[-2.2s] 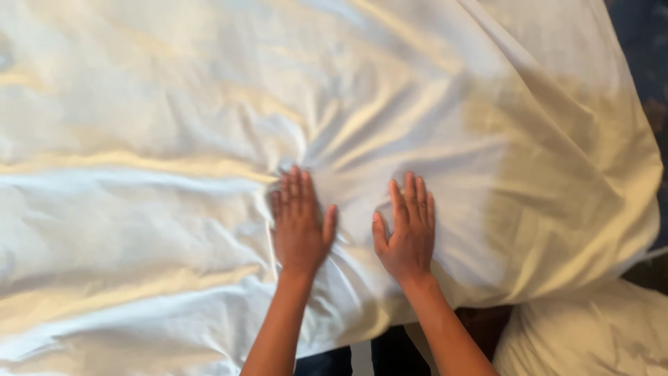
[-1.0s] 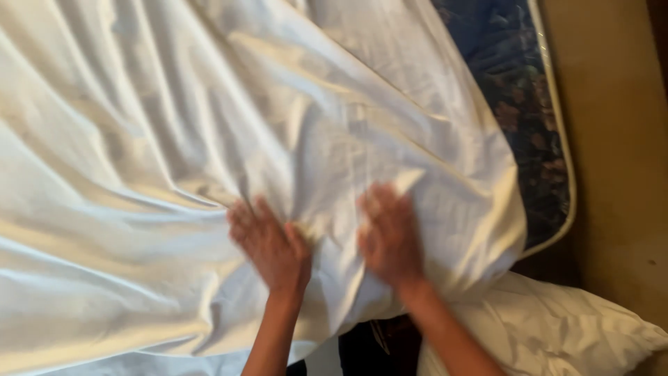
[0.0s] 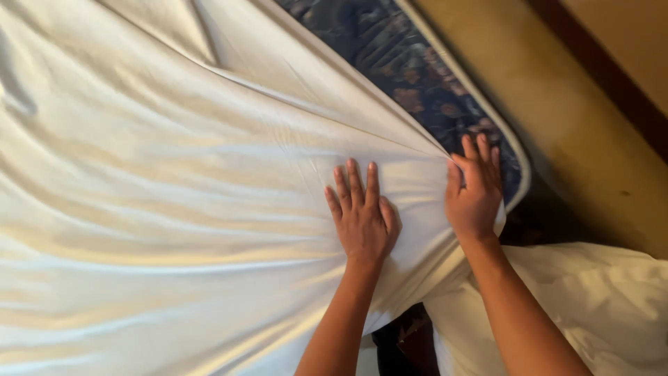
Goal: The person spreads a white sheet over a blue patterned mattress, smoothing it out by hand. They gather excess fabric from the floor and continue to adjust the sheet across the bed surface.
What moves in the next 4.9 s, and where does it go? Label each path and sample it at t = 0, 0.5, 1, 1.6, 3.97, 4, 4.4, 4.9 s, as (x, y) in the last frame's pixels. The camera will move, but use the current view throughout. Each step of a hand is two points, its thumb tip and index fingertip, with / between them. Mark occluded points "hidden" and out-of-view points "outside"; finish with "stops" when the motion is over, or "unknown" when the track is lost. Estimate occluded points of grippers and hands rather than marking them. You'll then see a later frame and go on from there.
white bed sheet: (204, 188) (286, 170) (365, 172) (295, 212) (63, 111) stops
left hand: (383, 201)/(370, 162) (462, 210)/(454, 173) (520, 197)/(494, 154) (337, 246)/(309, 217) outside outside outside outside
right hand: (449, 161)/(453, 157) (547, 174)/(555, 164) (548, 160)/(568, 114) (413, 206)/(418, 170) outside outside outside outside

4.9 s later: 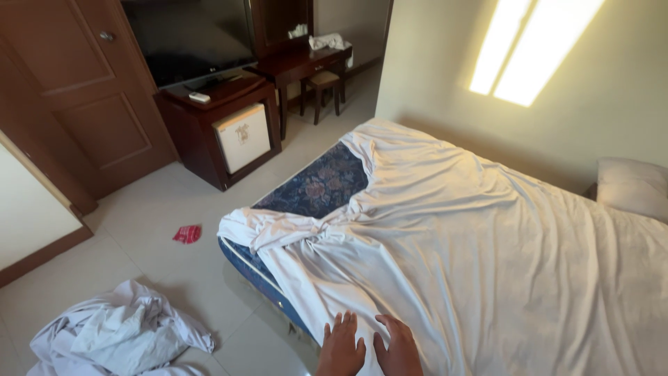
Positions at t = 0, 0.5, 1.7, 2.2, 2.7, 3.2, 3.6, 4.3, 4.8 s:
left hand: (360, 341)/(351, 313) (362, 309)/(353, 286) (342, 256)/(343, 240) (336, 258)/(336, 241) (334, 235)/(337, 222) (291, 214)/(297, 201) (286, 212)/(292, 200) (289, 220)/(297, 209) (280, 182)/(290, 173)
right hand: (376, 334)/(379, 316) (379, 300)/(380, 285) (359, 261)/(365, 251) (352, 251)/(356, 242) (354, 232)/(360, 224) (304, 210)/(312, 203) (301, 212)/(309, 204) (304, 210)/(311, 203) (290, 179)/(299, 174)

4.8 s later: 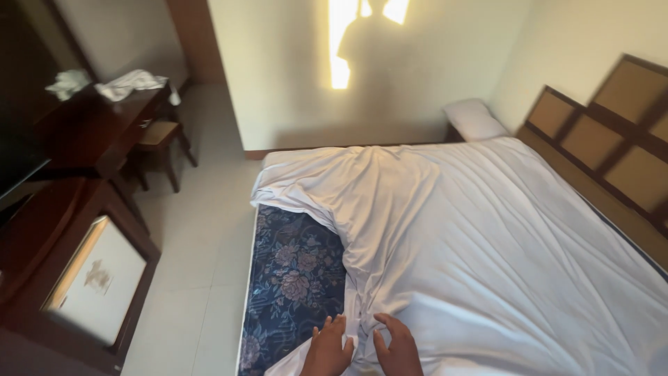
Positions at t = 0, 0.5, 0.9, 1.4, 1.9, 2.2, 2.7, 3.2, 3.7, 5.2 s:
left hand: (351, 342)/(341, 317) (350, 354)/(346, 327) (348, 371)/(343, 340) (329, 369)/(325, 341) (263, 345)/(267, 317) (245, 360)/(252, 332) (250, 373)/(260, 345) (259, 371)/(270, 344) (228, 328)/(245, 307) (210, 315)/(227, 296)
right hand: (376, 332)/(378, 315) (371, 345)/(374, 327) (374, 355)/(377, 337) (353, 354)/(356, 335) (283, 339)/(292, 323) (262, 357)/(272, 340) (273, 370)/(285, 353) (276, 365)/(289, 350) (232, 330)/(248, 321) (218, 312)/(233, 304)

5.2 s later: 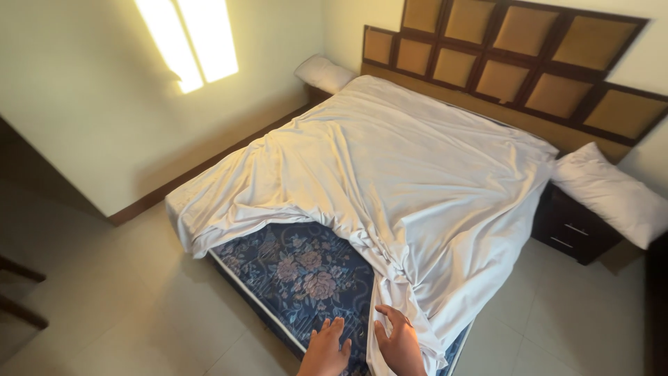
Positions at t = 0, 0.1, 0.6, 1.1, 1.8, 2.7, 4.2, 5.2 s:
left hand: (348, 343)/(340, 319) (346, 334)/(339, 310) (307, 301)/(309, 280) (307, 303)/(311, 284) (293, 290)/(295, 273) (248, 241)/(257, 230) (292, 200)/(299, 191) (287, 176)/(297, 167)
right hand: (377, 323)/(379, 308) (374, 316)/(376, 301) (329, 297)/(336, 284) (329, 298)/(336, 286) (315, 279)/(321, 268) (262, 240)/(272, 232) (310, 196)/(319, 190) (299, 183)/(308, 179)

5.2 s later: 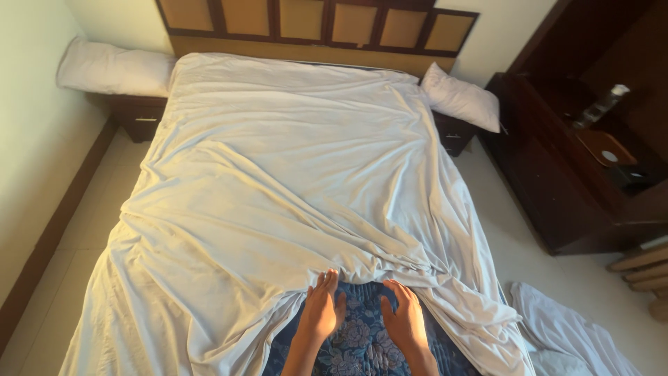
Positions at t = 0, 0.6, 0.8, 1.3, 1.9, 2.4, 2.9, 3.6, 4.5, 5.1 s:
white bed sheet: (292, 188) (292, 188) (292, 188) (292, 188) (308, 217) (309, 200) (302, 209) (320, 224) (301, 234) (329, 241)
left hand: (340, 295)/(332, 269) (325, 281)/(311, 266) (328, 278)/(315, 265) (348, 271)/(338, 261) (342, 277)/(340, 258) (341, 239)/(340, 227) (341, 223)/(329, 216) (344, 234)/(329, 225) (361, 260)/(356, 243) (352, 270)/(346, 250)
right hand: (383, 298)/(386, 281) (369, 261)/(368, 249) (370, 255)/(368, 243) (373, 264)/(370, 252) (373, 273)/(364, 257) (373, 234)/(365, 218) (358, 217)/(356, 204) (353, 222)/(352, 207) (368, 239)/(366, 231) (358, 265)/(365, 253)

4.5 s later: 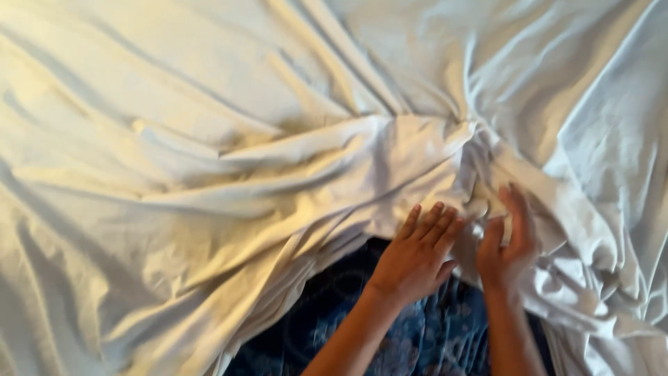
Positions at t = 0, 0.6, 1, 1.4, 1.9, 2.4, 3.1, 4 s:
white bed sheet: (334, 125) (393, 155) (388, 150) (373, 148) (377, 129) (381, 100) (378, 104) (397, 150)
left hand: (456, 263)/(459, 217) (421, 255)/(426, 212) (415, 244)/(428, 215) (413, 244)/(428, 216) (411, 245)/(428, 224) (407, 280)/(424, 272) (386, 307)/(393, 283) (374, 345)/(376, 319)
right hand: (497, 217)/(500, 191) (441, 254)/(466, 229) (435, 258)/(461, 231) (441, 256)/(463, 229) (445, 263)/(460, 238) (449, 269)/(456, 247) (428, 294)/(445, 272) (418, 350)/(427, 331)

